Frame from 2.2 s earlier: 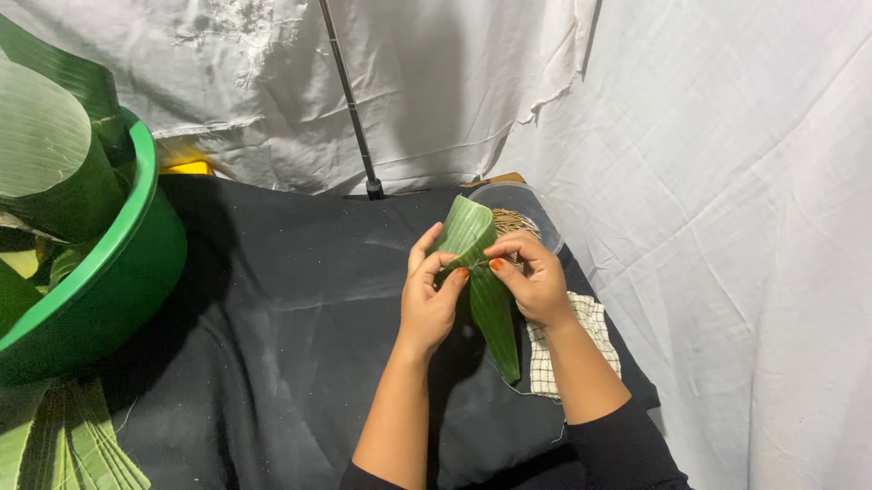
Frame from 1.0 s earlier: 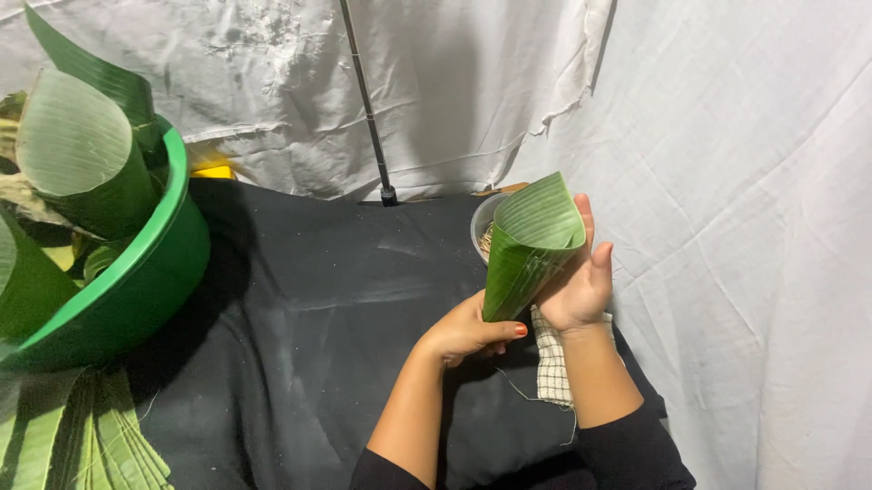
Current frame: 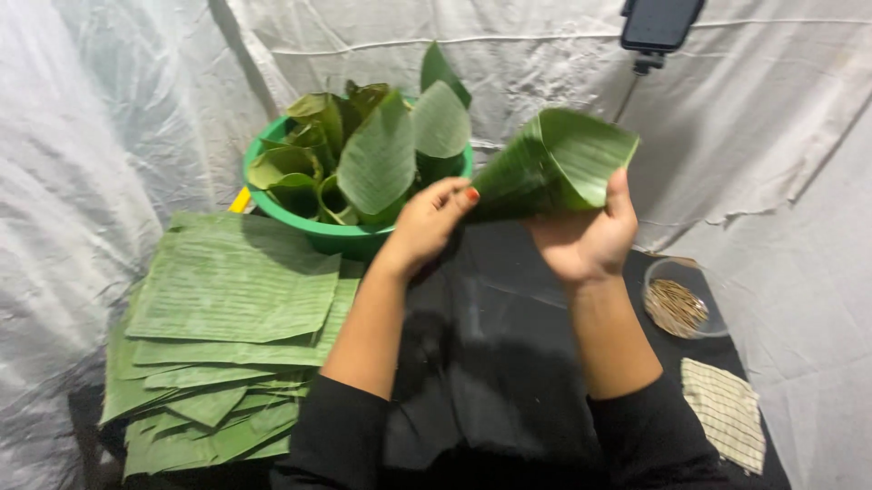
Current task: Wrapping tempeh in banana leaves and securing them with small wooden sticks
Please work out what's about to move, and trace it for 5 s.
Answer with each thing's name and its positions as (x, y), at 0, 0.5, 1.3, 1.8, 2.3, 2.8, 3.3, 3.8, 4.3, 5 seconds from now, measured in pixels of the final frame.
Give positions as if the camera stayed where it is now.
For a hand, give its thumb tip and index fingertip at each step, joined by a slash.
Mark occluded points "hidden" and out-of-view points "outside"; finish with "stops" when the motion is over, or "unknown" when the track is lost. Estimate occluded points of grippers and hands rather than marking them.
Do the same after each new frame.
banana leaf cone: (552, 170) (410, 136) (394, 168) stops
rectangular banana leaf sheet: (234, 293) (234, 293) (234, 293) (280, 266) (287, 266) (281, 278) (290, 273) (385, 283) (551, 312) (563, 335)
white checked cloth: (722, 412) (722, 412) (722, 412) (722, 412) (722, 412) (722, 412) (722, 412) (722, 412) (722, 412) (730, 391)
left hand: (470, 194)/(474, 184) (372, 181)/(371, 136) (313, 224)/(300, 175) (210, 303)/(184, 284) (199, 299)/(184, 301) (175, 307)/(167, 289) (183, 292)/(178, 280) (275, 286)/(281, 272) (460, 330)/(464, 327) (484, 332)/(477, 304)
right hand: (622, 165)/(572, 141) (464, 121)/(461, 99) (443, 183)/(446, 167) (372, 274)/(371, 261) (362, 305)/(369, 280) (371, 321)/(368, 286) (383, 318)/(381, 281) (482, 338)/(485, 301) (653, 374)/(654, 337) (689, 394)/(712, 371)

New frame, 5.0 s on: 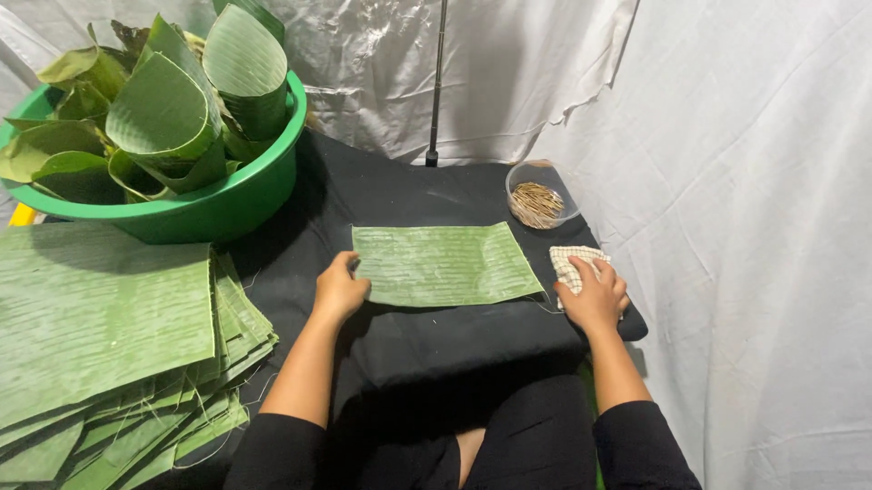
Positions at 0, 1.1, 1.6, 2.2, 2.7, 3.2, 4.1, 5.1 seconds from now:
white checked cloth: (582, 272) (465, 258) (445, 250) (515, 244) (463, 241) (427, 258) (491, 279) (506, 250)
left hand: (367, 284)/(355, 258) (377, 292)/(378, 280) (376, 294)/(380, 287) (372, 288)/(381, 274) (373, 289)/(382, 282) (373, 291)/(365, 262) (370, 284)/(365, 249) (372, 286)/(357, 251)
right hand: (557, 285)/(570, 260) (452, 273)/(448, 254) (433, 265)/(428, 249) (498, 245)/(497, 240) (451, 246)/(450, 230) (412, 263)/(405, 247) (484, 286)/(472, 272) (492, 253)/(491, 238)

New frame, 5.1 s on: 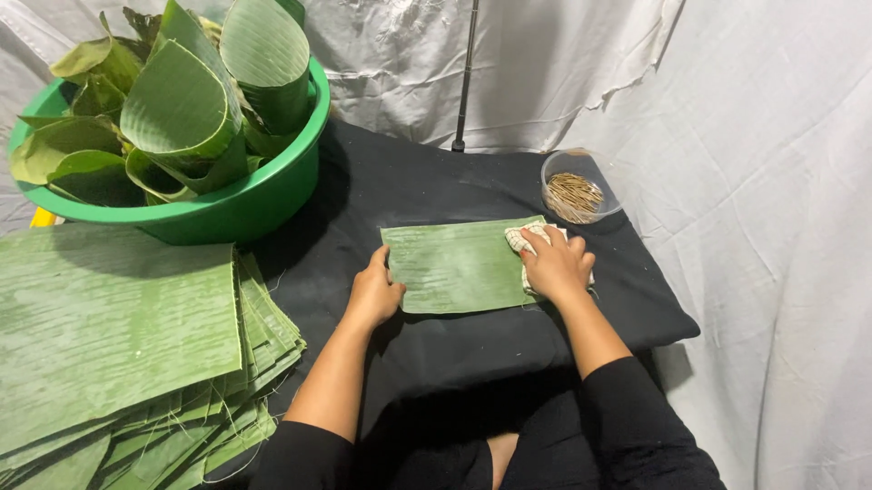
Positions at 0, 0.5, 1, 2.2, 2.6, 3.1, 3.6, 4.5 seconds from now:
white checked cloth: (540, 249) (476, 233) (494, 260) (498, 279) (500, 267) (443, 267) (425, 246) (375, 243)
left hand: (400, 288)/(384, 251) (404, 293)/(391, 255) (398, 291)/(389, 255) (398, 292)/(388, 256) (525, 289)/(516, 261) (490, 281)/(480, 258) (452, 265)/(456, 243) (407, 251)/(399, 239)
right hand: (526, 253)/(524, 237) (465, 237)/(458, 223) (483, 264)/(476, 245) (566, 273)/(569, 260) (564, 271)/(565, 257) (569, 272)/(564, 258) stops

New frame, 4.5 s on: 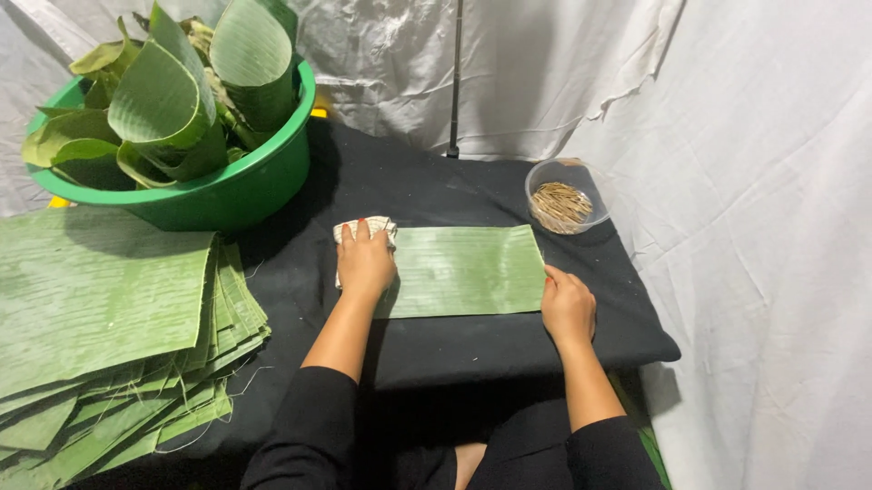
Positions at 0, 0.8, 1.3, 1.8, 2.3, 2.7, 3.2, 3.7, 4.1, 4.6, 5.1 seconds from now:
rectangular banana leaf sheet: (456, 271) (459, 270) (449, 271) (457, 271) (453, 272) (458, 270) (458, 269) (456, 271) (456, 270) (463, 277) (466, 287)
white checked cloth: (365, 242) (380, 240) (482, 274) (365, 260) (455, 273) (392, 277) (278, 272) (267, 293) stops
left hand: (390, 251)/(384, 239) (414, 248)/(404, 230) (512, 294)/(504, 266) (399, 269)/(385, 247) (486, 295)/(474, 263) (419, 287)/(407, 263) (315, 273)/(301, 251) (379, 320)/(380, 298) (373, 307)/(375, 302) (360, 293)/(365, 290) (361, 236)/(364, 232)
right hand: (550, 282)/(544, 270) (550, 281)/(545, 269) (550, 280)/(548, 265) (548, 281)/(546, 267) (549, 282)/(546, 268) (550, 282)/(548, 267) (554, 279)/(551, 266) (556, 284)/(550, 275) (560, 311)/(547, 293) (578, 292)/(571, 288) (577, 245)/(576, 241)

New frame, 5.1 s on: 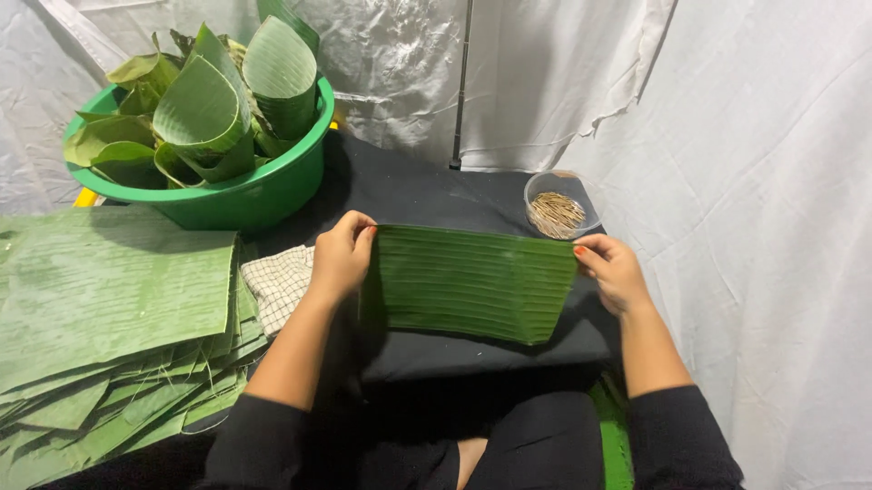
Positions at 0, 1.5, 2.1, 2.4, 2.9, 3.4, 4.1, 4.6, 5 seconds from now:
white checked cloth: (279, 284) (290, 273) (448, 237) (502, 276) (416, 286) (492, 273) (418, 251) (482, 247) (399, 250)
left hand: (373, 234)/(377, 230) (321, 284)/(308, 268) (444, 258)/(449, 246) (531, 307)/(529, 281) (439, 310)/(439, 292) (520, 301)/(514, 276) (427, 259)/(428, 253) (498, 267)/(493, 252) (418, 263)/(411, 250)
right hand: (575, 245)/(573, 242) (534, 277)/(530, 265) (537, 278)/(534, 268) (538, 279)/(535, 270) (537, 280)/(534, 268) stops

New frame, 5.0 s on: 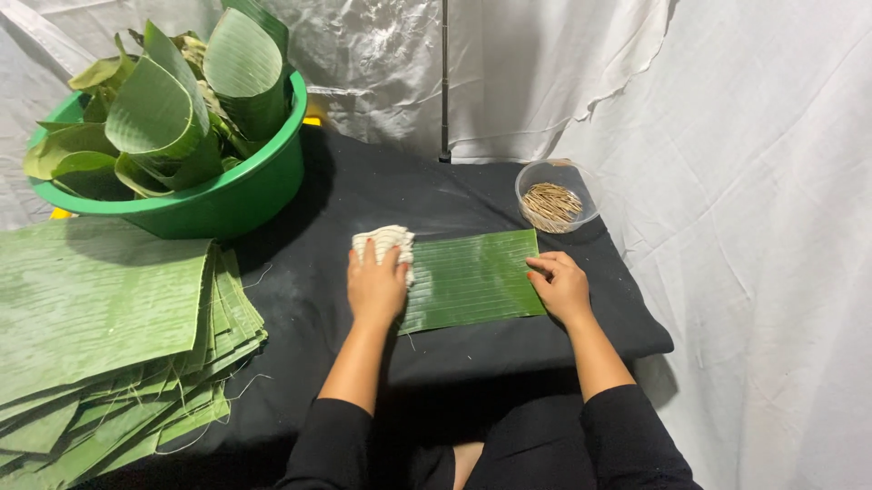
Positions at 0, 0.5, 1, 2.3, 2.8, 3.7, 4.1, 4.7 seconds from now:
white checked cloth: (383, 255) (453, 284) (373, 273) (513, 278) (418, 271) (424, 284) (528, 274) (442, 266)
left hand: (406, 266)/(399, 252) (479, 306)/(470, 281) (393, 292)/(387, 272) (382, 306)/(376, 279) stops
right hand: (530, 277)/(527, 261) (532, 277)/(528, 261) (530, 277)/(525, 262) (498, 285)/(496, 267) (399, 286)/(392, 265) (408, 297)/(403, 278) (515, 282)/(509, 262) (421, 273)/(417, 252)

